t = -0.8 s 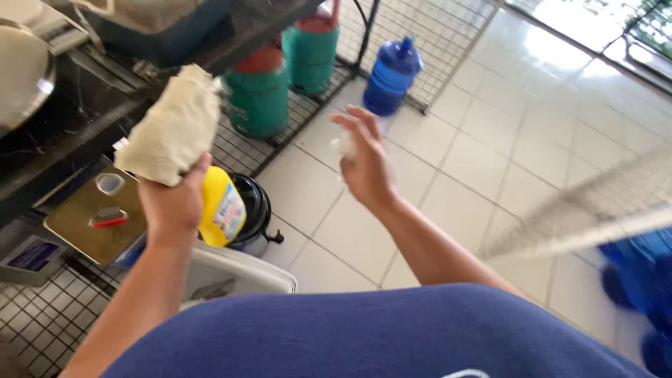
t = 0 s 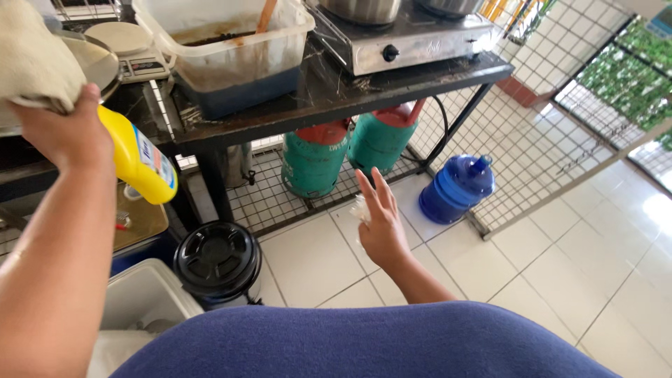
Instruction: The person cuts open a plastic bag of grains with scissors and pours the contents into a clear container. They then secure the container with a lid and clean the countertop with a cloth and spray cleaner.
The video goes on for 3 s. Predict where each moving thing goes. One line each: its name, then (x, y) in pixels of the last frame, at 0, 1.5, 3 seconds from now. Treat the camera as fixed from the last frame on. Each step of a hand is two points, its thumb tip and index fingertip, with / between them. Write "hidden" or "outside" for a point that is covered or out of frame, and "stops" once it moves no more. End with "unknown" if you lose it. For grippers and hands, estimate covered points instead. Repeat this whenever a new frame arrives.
yellow spray bottle: (134, 155) (167, 52) (185, 10)
beige cleaning cloth: (37, 65) outside outside
crumpled clear plastic scrap: (360, 213) (345, 44) (313, 21)
left hand: (91, 99)/(20, 85) (144, 31)/(90, 17) (298, 16)/(302, 36)
right hand: (369, 226)/(359, 175) (343, 37)/(337, 27) (313, 15)/outside

